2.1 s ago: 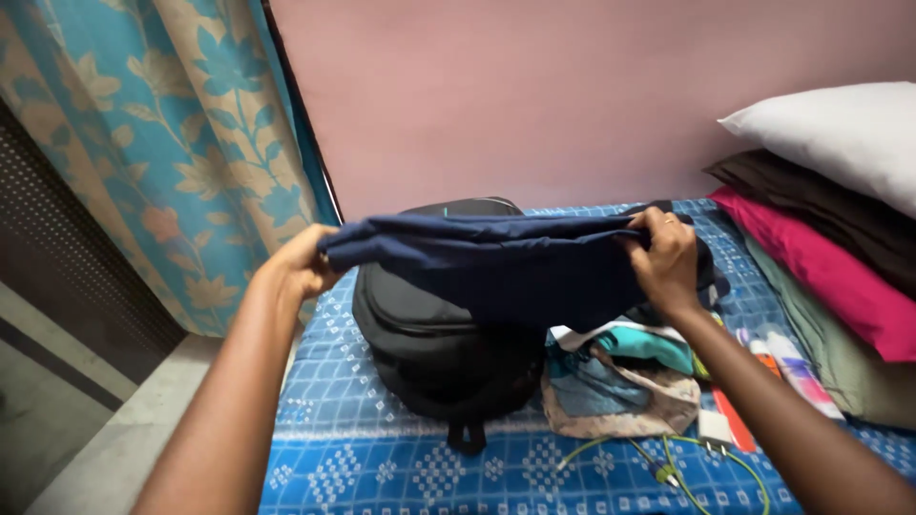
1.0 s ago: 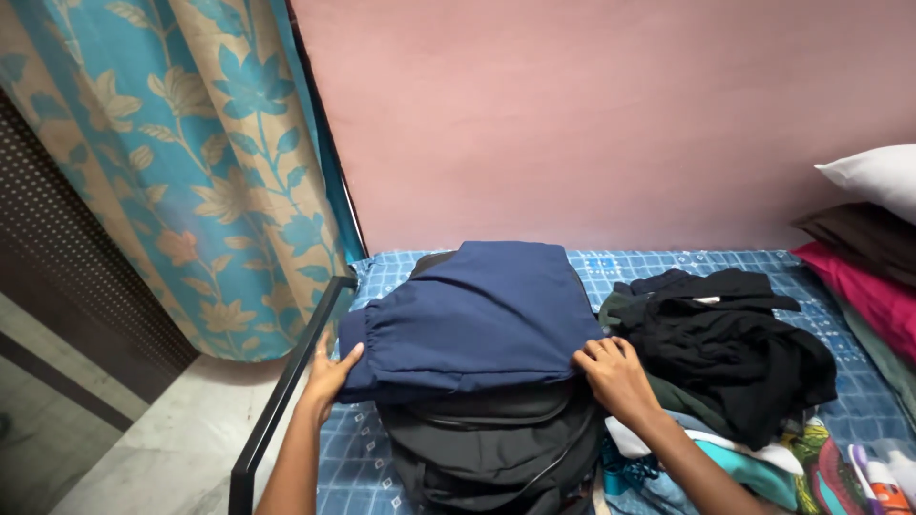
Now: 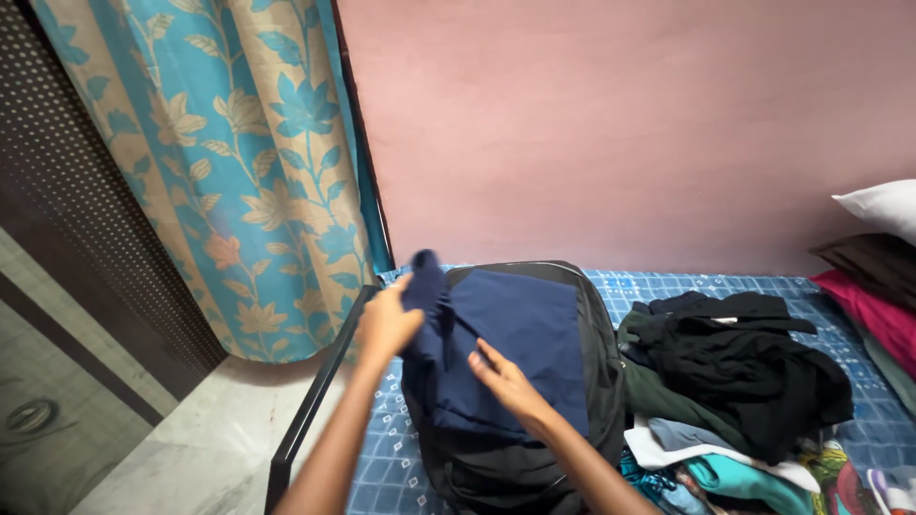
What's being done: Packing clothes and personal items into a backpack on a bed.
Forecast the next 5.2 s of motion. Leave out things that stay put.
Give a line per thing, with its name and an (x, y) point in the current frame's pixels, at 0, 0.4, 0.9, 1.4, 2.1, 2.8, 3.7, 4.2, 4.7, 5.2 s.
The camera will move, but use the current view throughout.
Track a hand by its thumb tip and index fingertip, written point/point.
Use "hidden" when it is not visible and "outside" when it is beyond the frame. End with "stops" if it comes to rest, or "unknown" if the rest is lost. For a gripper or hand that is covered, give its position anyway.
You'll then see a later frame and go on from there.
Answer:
navy blue pants: (498, 351) (494, 338) (515, 354) (516, 360) (513, 398) (373, 488) outside outside (358, 487) (358, 487)
left hand: (414, 316)/(405, 273) (557, 397)/(553, 327) (503, 379)/(476, 334) (477, 388)/(447, 375) (479, 404)/(497, 404) (361, 422)/(391, 413) (313, 508)/(309, 487) outside (483, 477)/(461, 432) (592, 480)/(570, 437)
right hand: (474, 360)/(479, 343) (555, 335)/(545, 333) (560, 353)/(575, 339) (558, 379)/(593, 374) (563, 407)/(579, 396) (432, 495)/(418, 448) outside/(423, 503) outside/(424, 514) (551, 489)/(543, 460) (696, 384)/(706, 338)

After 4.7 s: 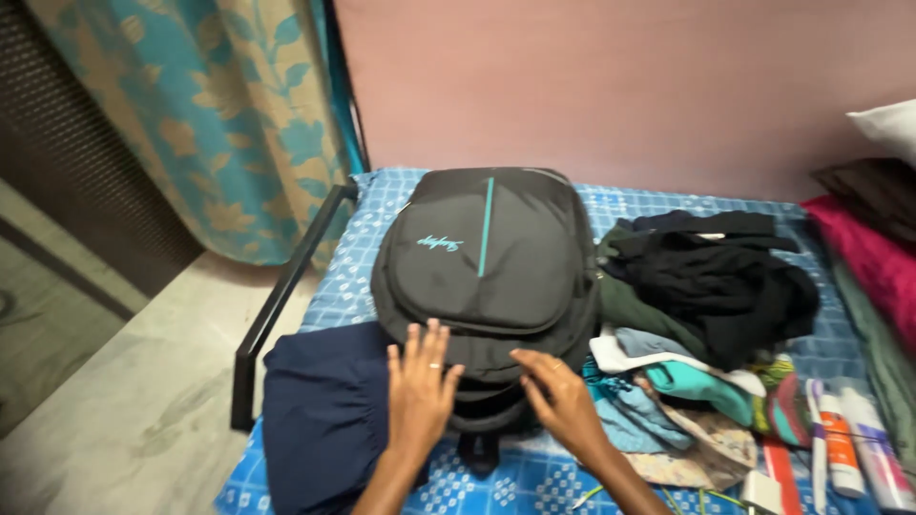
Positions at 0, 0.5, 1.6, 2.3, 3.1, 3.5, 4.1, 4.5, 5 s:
plaid shirt: hidden hidden (787, 297) (787, 297) (745, 177) (593, 266) (519, 265) (519, 265) (519, 256)
black garment with white label: (716, 289) (716, 289) (700, 283) (679, 315) (684, 301) stops
left hand: (460, 367)/(442, 327) (562, 374)/(546, 336) (678, 322)/(624, 265) (702, 355)/(664, 319) (744, 355)/(722, 328) (541, 261)/(571, 280) (401, 239)/(434, 243) (462, 278)/(460, 271) (460, 276)/(459, 271)
right hand: (524, 378)/(519, 354) (675, 293)/(694, 249) (699, 341)/(713, 307) (698, 320)/(715, 276) (795, 169)/(808, 152) (678, 295)/(649, 273) (552, 304)/(545, 275) (491, 331)/(510, 275) (516, 293)/(528, 257)

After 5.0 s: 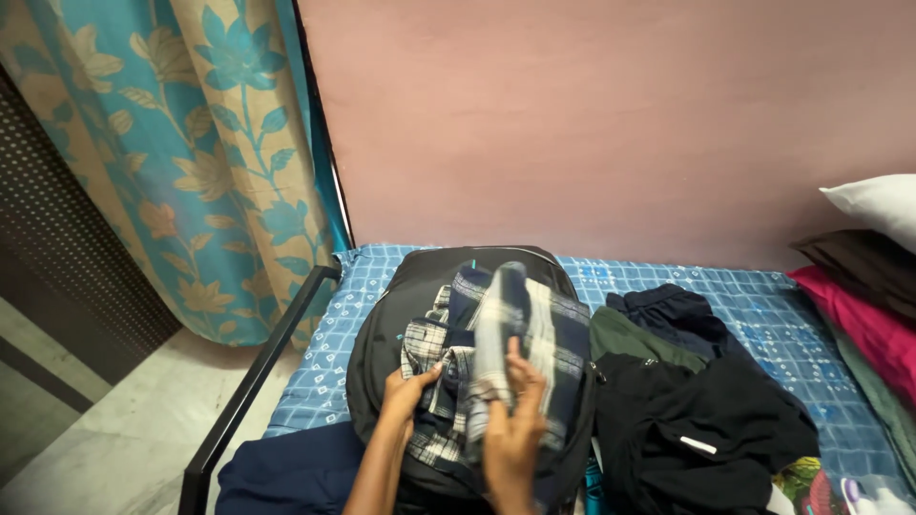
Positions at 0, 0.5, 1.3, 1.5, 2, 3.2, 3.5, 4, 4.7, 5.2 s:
plaid shirt: (498, 372) (499, 364) (496, 358) (489, 369) (501, 362) (496, 388) (496, 371) (497, 380) (541, 382) (535, 377)
left hand: (440, 367)/(439, 360) (399, 333)/(427, 348) (452, 331)/(420, 314) (489, 338)/(485, 313) (494, 339)/(469, 295) (466, 405)/(428, 409) (462, 398)/(432, 401) (466, 391)/(460, 387) (525, 416)/(548, 374) (527, 408)/(544, 393)
right hand: (500, 400)/(512, 358) (415, 421)/(442, 342) (465, 375)/(496, 327) (460, 385)/(494, 334) (449, 430)/(488, 375) (480, 377)/(505, 338) (482, 392)/(492, 354) (500, 423)/(500, 382) (552, 429)/(533, 334) (559, 429)/(540, 352)

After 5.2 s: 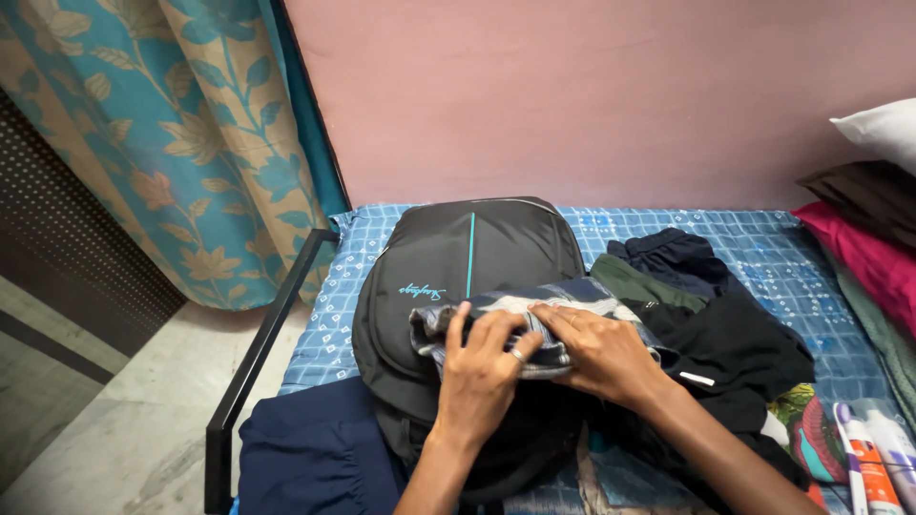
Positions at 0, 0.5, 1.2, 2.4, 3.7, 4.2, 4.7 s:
plaid shirt: (530, 326) (518, 280) (470, 335) stops
left hand: (520, 355)/(537, 339) (451, 321)/(358, 308) (400, 344)/(343, 320) (500, 333)/(472, 271) (382, 332)/(340, 332) (477, 344)/(440, 310) (422, 341)/(369, 334)
right hand: (553, 376)/(534, 302) (546, 292)/(552, 275) (578, 286)/(560, 302) (489, 305)/(489, 268) (546, 301)/(554, 281) (501, 339)/(523, 300) (511, 343)/(567, 315)

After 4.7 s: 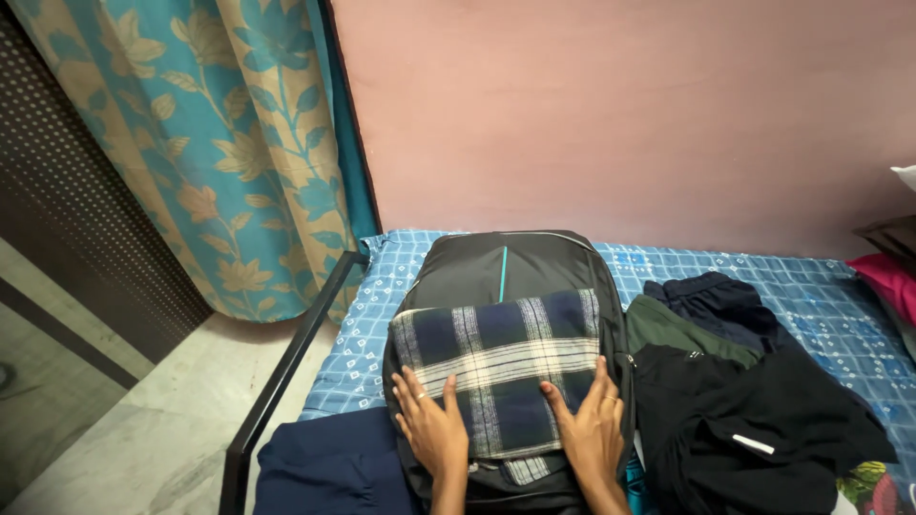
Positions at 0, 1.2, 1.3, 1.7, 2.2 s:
plaid shirt: (501, 378) (507, 390) (511, 396) (529, 409) (549, 396)
left hand: (454, 377)/(402, 366) (452, 434)/(477, 422) (484, 423)/(499, 417) (524, 445)/(543, 430) (546, 453)/(525, 427)
right hand: (545, 386)/(603, 359) (589, 411)/(573, 410) (603, 418)/(582, 415) (646, 477)/(593, 436) (594, 425)/(577, 414)

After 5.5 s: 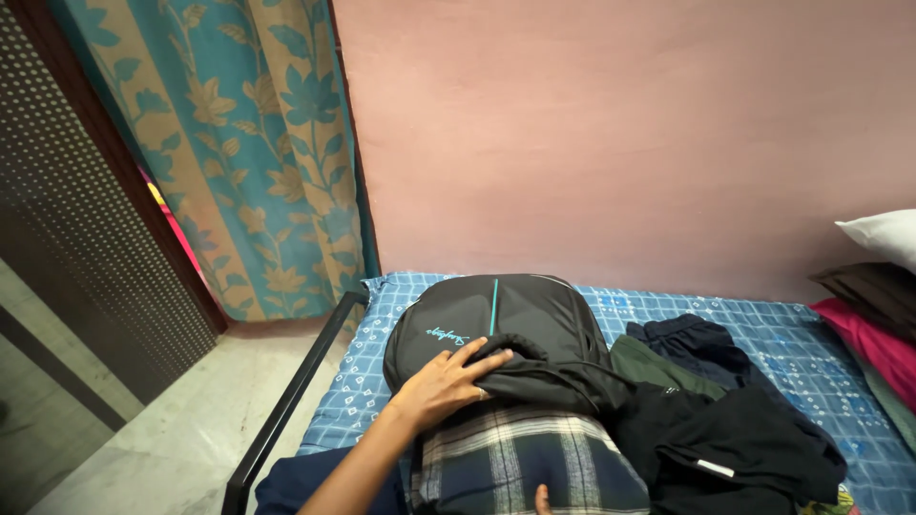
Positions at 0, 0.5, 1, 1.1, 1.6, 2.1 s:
plaid shirt: hidden hidden hidden (521, 493) (509, 483) (522, 512)
black backpack: (501, 351) (498, 359) (495, 372) (499, 371) (493, 368) (499, 378)
left hand: (471, 398)/(481, 397) (489, 428)/(493, 422) (547, 443)/(556, 427) (558, 425)/(582, 397) (530, 389)/(542, 369) (536, 437)/(545, 424)

